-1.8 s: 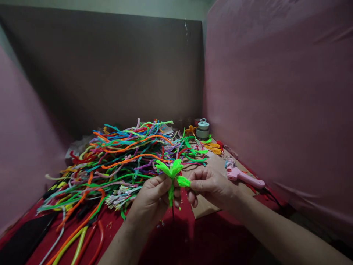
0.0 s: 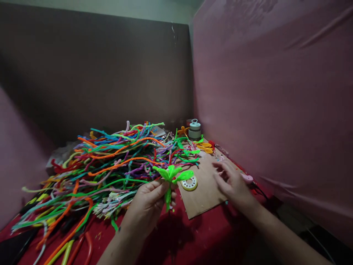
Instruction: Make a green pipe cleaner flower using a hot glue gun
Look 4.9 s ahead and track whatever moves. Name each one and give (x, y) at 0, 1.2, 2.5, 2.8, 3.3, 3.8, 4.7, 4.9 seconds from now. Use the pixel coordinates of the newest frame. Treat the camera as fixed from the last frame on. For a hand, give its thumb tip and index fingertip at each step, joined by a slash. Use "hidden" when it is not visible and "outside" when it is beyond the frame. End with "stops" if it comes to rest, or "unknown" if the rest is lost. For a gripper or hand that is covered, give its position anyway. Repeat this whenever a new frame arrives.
green pipe cleaner petal: (185, 176) (180, 171) (182, 172) (181, 173) (181, 172) (181, 170) (187, 175) (191, 182)
pink hot glue gun: (238, 174) (217, 205) (211, 205) (211, 205) (211, 205) (218, 196) (237, 175) (237, 175)
left hand: (172, 184)/(174, 185) (168, 179)/(171, 181) (172, 183)/(177, 181) (173, 183)/(177, 181) (173, 182)/(177, 180) (169, 180)/(170, 181) (170, 183)/(174, 183) (171, 186)/(177, 192)
right hand: (214, 173)/(210, 165) (226, 221)/(216, 199) (222, 223)/(213, 200) (221, 223)/(210, 200) (221, 223)/(212, 202) (227, 206)/(218, 189) (192, 187)/(191, 163) (190, 188)/(189, 179)

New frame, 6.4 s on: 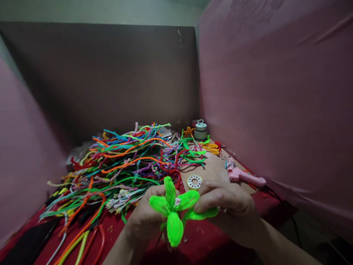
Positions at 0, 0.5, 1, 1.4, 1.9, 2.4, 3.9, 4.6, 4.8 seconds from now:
green pipe cleaner flower: (174, 208) (174, 195) (174, 192) (176, 193) (179, 190) (177, 187) (164, 164) (168, 167) (170, 163)
green pipe cleaner petal: (201, 213) (197, 209) (193, 201) (194, 201) (195, 200) (192, 196) hidden hidden hidden
left hand: (172, 213)/(177, 208) (171, 196)/(176, 209) (171, 195)/(178, 203) (172, 197)/(179, 205) (179, 193)/(183, 197) (175, 192)/(174, 198) (152, 181)/(141, 168) (171, 176)/(176, 179) (170, 179)/(173, 173)
right hand: (201, 214)/(196, 218) (196, 209)/(189, 213) (190, 200)/(188, 204) (189, 200)/(187, 203) (192, 200)/(188, 201) (190, 200)/(196, 189) (165, 169)/(170, 179) (170, 176)/(172, 186) (172, 173)/(175, 185)

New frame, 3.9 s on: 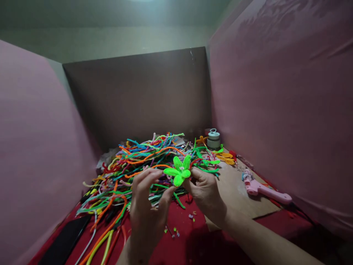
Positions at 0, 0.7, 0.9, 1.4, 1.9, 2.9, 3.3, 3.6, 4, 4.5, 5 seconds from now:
green pipe cleaner flower: (180, 172) (184, 175) (186, 171) (184, 176) (184, 182) (187, 194) (187, 192) (185, 190) (185, 189) (186, 175) (188, 176)
left hand: (170, 187)/(162, 174) (187, 183)/(192, 187) (186, 186)/(189, 181) (178, 188)/(183, 186) (174, 190)/(179, 184) (186, 207)/(193, 179) (187, 210)/(194, 182) (186, 211)/(198, 187) (187, 213)/(194, 185) (180, 187)/(181, 181) (190, 184)/(197, 185)
right hand: (181, 177)/(186, 187) (186, 183)/(187, 194) (187, 180)/(191, 193) (185, 184)/(184, 191) (187, 186)/(193, 200) (185, 195)/(186, 205) (187, 195)/(190, 206) (186, 194)/(194, 205) (185, 194)/(187, 204) (185, 182)/(183, 178) (186, 183)/(183, 185)

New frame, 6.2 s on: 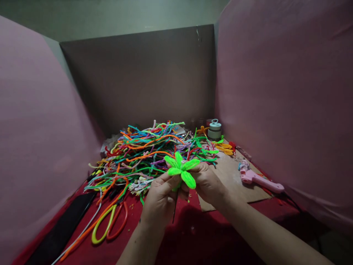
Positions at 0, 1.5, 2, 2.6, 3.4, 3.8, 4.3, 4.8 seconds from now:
green pipe cleaner flower: (181, 169) (154, 145) (159, 153) (172, 158) (176, 159) (173, 159) (175, 160) (177, 160)
yellow tape roll with white core: hidden (204, 179) (200, 177) (196, 175) (193, 176) (192, 184) (195, 185) (201, 181)
left hand: (182, 175)/(184, 182) (159, 152)/(158, 156) (163, 158)/(164, 161) (174, 163)/(175, 164) (179, 165)/(182, 168) stops
right hand: (181, 176)/(178, 180) (200, 147)/(197, 146) (200, 181)/(195, 172) (198, 176)/(192, 160) (194, 177)/(186, 164) (192, 178)/(188, 181) (190, 176)/(189, 180) (191, 169)/(193, 173)

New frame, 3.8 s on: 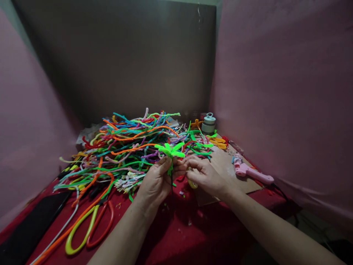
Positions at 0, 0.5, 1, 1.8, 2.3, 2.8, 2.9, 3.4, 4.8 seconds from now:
green pipe cleaner flower: (170, 152) (173, 153) (174, 153) (185, 157) (186, 158) (187, 160) (187, 160) (186, 161) (190, 157)
yellow tape roll with white core: (192, 179) (196, 180) (205, 175) (198, 177) (200, 177) (197, 180) stops
left hand: (175, 158)/(178, 161) (177, 159)/(179, 161) (177, 159)/(180, 162) (185, 164)/(186, 172) (187, 166)/(186, 175) (185, 167)/(185, 177) (186, 167)/(186, 176) (184, 166)/(185, 175) (185, 173)/(189, 167)
right hand: (190, 173)/(186, 176) (189, 171)/(188, 174) (190, 163)/(192, 168) (184, 163)/(181, 163) (184, 165)/(183, 159) (186, 167)/(184, 165) (187, 166)/(184, 165) (187, 167)/(187, 171) (187, 165)/(185, 162)

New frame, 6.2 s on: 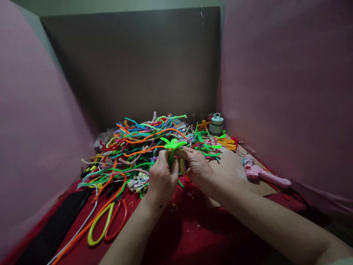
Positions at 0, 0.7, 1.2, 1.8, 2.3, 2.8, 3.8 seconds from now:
right hand: (175, 151)/(179, 155) (176, 152)/(177, 151) (178, 155)/(177, 155) (176, 161)/(175, 161) (175, 156)/(174, 156) (170, 163)/(168, 158) (175, 157)/(175, 157)

